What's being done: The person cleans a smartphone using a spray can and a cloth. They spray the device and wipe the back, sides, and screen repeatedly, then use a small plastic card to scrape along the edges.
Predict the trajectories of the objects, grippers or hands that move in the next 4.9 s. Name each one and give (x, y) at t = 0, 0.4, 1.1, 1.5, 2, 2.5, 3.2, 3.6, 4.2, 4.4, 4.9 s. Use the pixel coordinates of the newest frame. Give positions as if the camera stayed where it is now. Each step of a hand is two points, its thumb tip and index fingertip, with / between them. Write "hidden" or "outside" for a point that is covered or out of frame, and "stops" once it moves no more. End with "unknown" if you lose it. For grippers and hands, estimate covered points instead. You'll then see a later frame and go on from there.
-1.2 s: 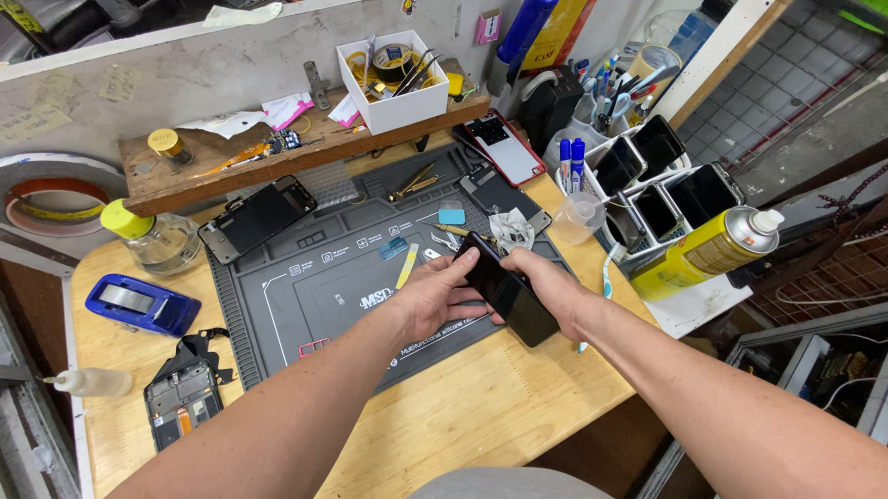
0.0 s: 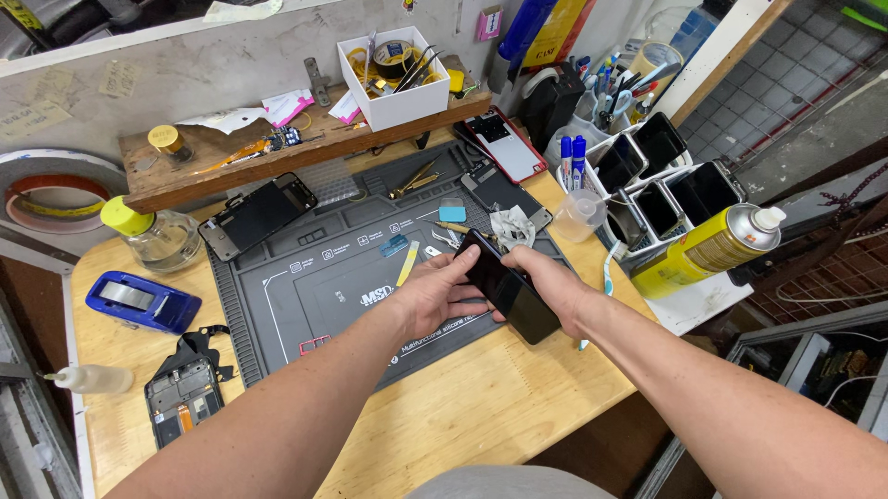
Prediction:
black smartphone: (506, 288) (508, 287) (507, 286) (507, 285) (508, 286) (507, 285) (507, 287) (506, 288) (505, 288) (504, 289) (508, 270)
right hand: (507, 256)/(491, 285) (506, 257)/(491, 287) (507, 257)/(490, 286) (508, 257)/(491, 284) (509, 257)/(492, 284) (509, 256)/(493, 284) (511, 260)/(494, 283) (512, 259)/(493, 283) (510, 260)/(492, 289) (509, 261)/(493, 286) (517, 235)/(487, 260)

